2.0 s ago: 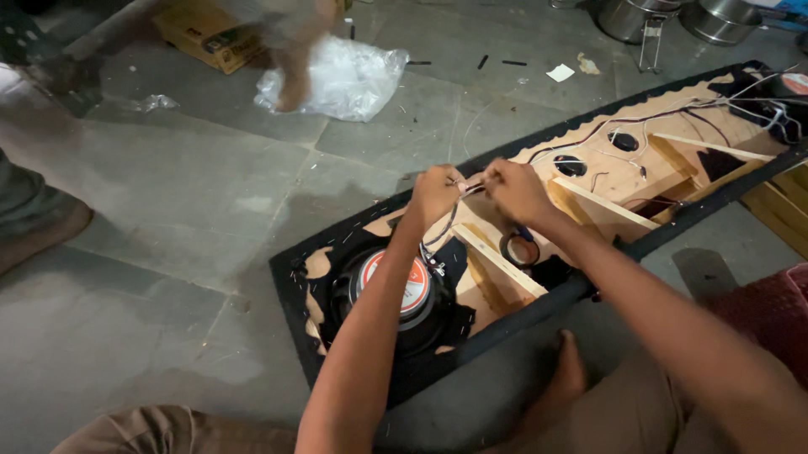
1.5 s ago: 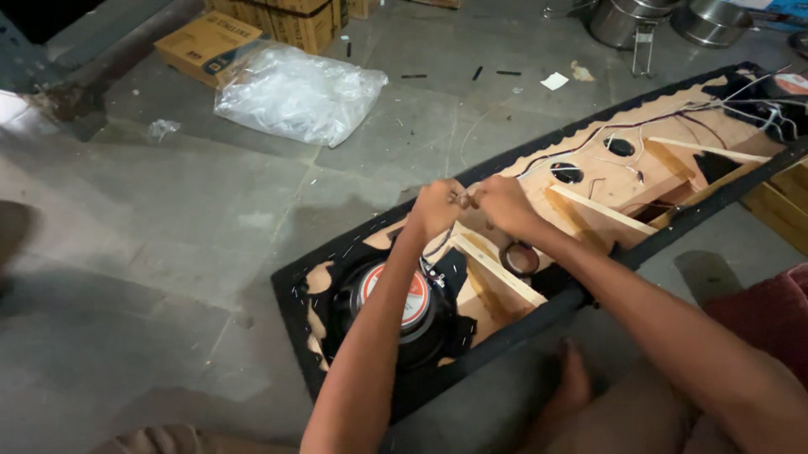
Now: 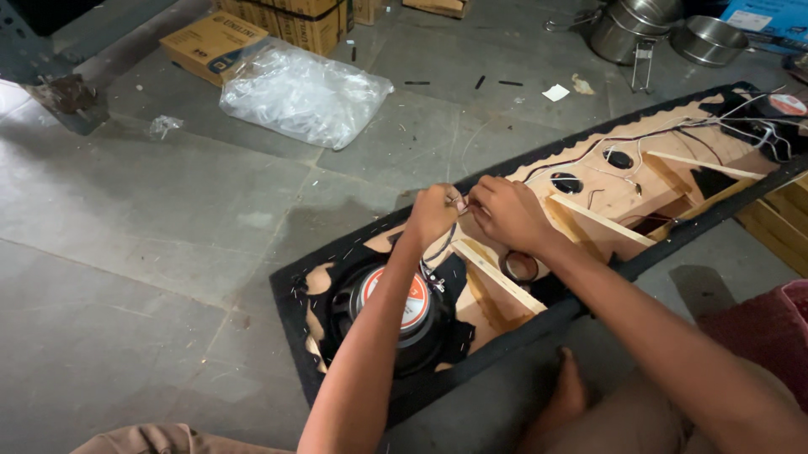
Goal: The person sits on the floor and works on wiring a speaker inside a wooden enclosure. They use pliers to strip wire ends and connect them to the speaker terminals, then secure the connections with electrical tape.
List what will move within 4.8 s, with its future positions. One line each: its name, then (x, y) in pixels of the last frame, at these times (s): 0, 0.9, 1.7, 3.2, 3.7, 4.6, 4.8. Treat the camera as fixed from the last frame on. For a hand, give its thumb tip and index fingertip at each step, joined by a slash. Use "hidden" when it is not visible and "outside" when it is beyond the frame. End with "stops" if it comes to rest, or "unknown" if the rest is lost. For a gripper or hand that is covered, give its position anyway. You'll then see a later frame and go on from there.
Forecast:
right hand: (474, 209)/(475, 202) (482, 210)/(477, 200) (472, 214)/(473, 209) (475, 205)/(468, 197) (473, 207)/(470, 201) (474, 207)/(473, 201) (473, 212)/(478, 219)

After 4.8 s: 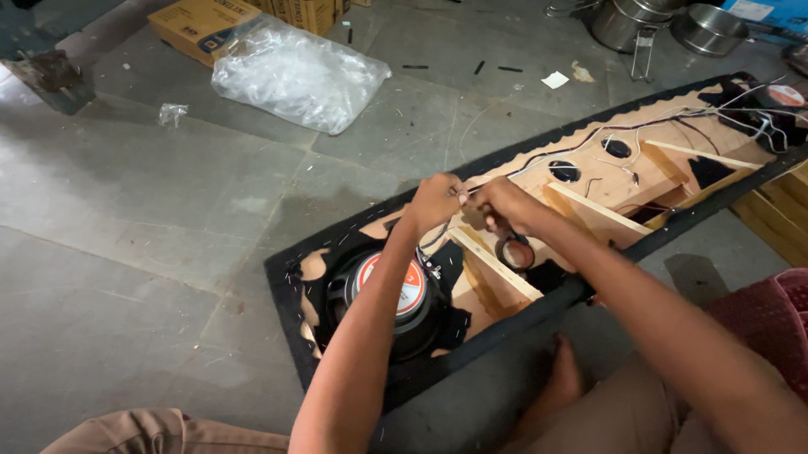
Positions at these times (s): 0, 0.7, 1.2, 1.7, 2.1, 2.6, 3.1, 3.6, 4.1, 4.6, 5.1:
black and white speaker wires: (466, 195) (459, 197) (463, 198) (455, 201) (453, 203) (451, 201) (453, 207) (454, 209) (451, 207) (452, 206) (458, 200)
left hand: (462, 196)/(461, 194) (453, 195)/(455, 200) (456, 194)/(456, 197) (437, 187)/(448, 189) (445, 187)/(449, 191) (439, 176)/(447, 185) (439, 189)/(447, 193) (442, 194)/(444, 187) (444, 187)/(443, 186) (440, 189)/(445, 186) (442, 179)/(440, 185)
right hand: (471, 201)/(476, 209) (475, 202)/(472, 192) (477, 199)/(475, 192) (480, 208)/(473, 202) (467, 220)/(463, 206) (469, 216)/(454, 203) (465, 222)/(456, 214) (460, 221)/(463, 211) (460, 224)/(454, 216) (460, 218)/(455, 197) (494, 180)/(491, 168)

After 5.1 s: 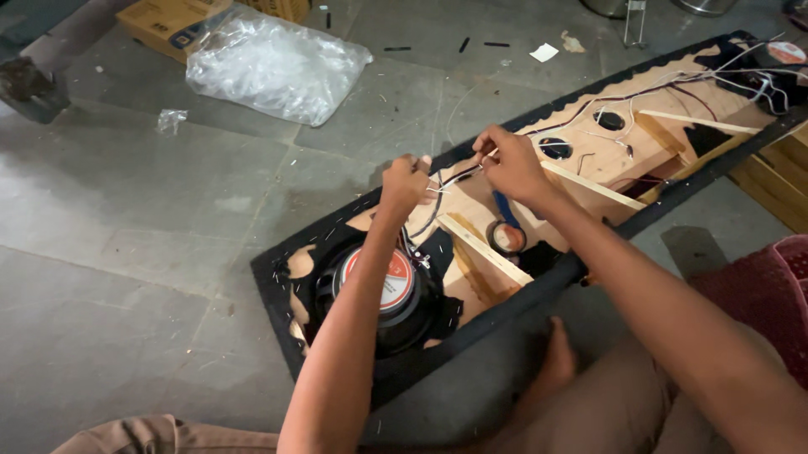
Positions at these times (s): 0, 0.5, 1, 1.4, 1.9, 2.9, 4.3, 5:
roll of black electrical tape: (506, 238) (513, 230) (506, 203) (556, 171) (537, 188) (535, 168) (512, 211) (503, 207)
black and white speaker wires: (443, 185) (451, 184) (448, 282) stops
left hand: (430, 163)/(429, 170) (433, 185)/(432, 174) (441, 153)/(437, 149) (513, 171)/(522, 178) (507, 197)/(498, 189) (524, 198)/(527, 206) (481, 223)/(486, 209) (504, 232)/(482, 175)
right hand: (483, 161)/(480, 149) (516, 229)/(501, 209) (509, 190)/(500, 179) (555, 177)/(546, 167) (546, 180)/(544, 184) (537, 165)/(533, 176) (514, 239)/(500, 192) (518, 224)/(508, 215)

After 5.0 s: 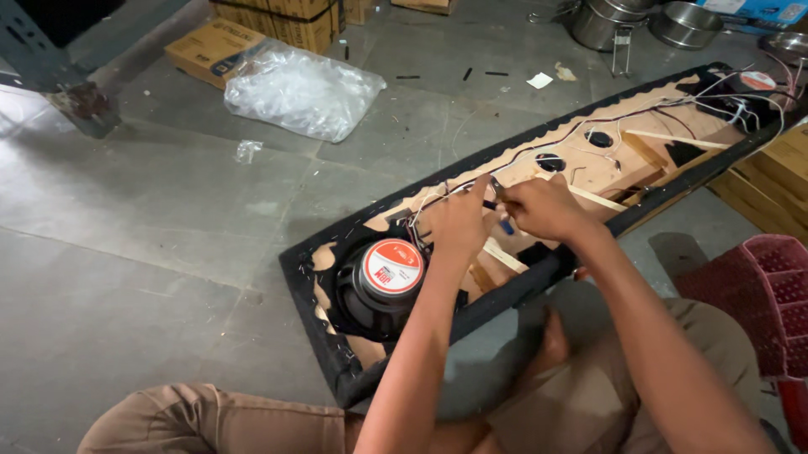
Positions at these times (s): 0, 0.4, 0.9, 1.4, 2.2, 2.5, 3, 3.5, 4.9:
roll of black electrical tape: (496, 192) (496, 188) (493, 191) (498, 201) (504, 216) stops
black and white speaker wires: (442, 198) (442, 198) (442, 198) (442, 198) (442, 198) (442, 198) (442, 198) (455, 187) (433, 190)
short strip of black tape: hidden hidden hidden hidden (463, 160) (483, 157) (455, 168) (454, 163) (438, 179)
left hand: (498, 214)/(479, 167) (501, 215)/(496, 205) (498, 219)/(495, 210) (547, 244)/(543, 230) (429, 139)/(470, 143) (436, 143)/(481, 151) (422, 127)/(458, 142) (432, 190)/(431, 189) (433, 187)/(437, 187)
right hand: (510, 208)/(502, 202) (511, 211)/(503, 208) (501, 194)/(494, 190) (516, 172)/(511, 168) (475, 165)/(475, 153) (472, 169)/(473, 157) (466, 183)/(467, 181) (454, 170)/(458, 175) (442, 186)/(439, 183)

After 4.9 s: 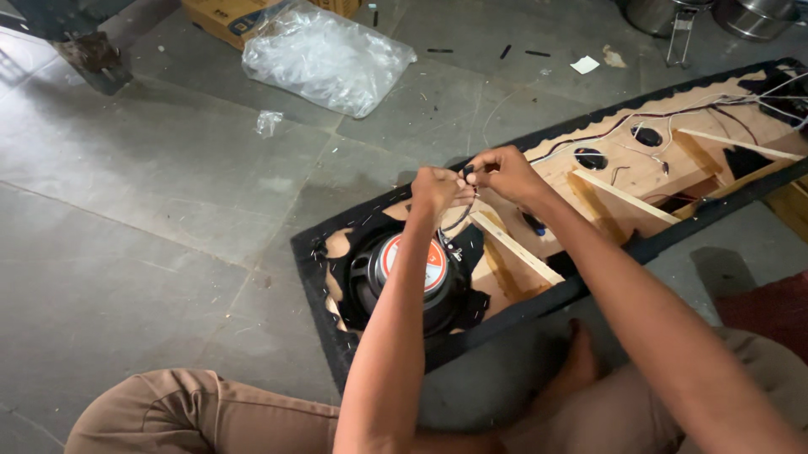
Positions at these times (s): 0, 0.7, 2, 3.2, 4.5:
right hand: (471, 180)/(468, 176) (471, 182)/(464, 176) (476, 171)/(474, 168) (476, 175)/(470, 171) (477, 162)/(478, 161)

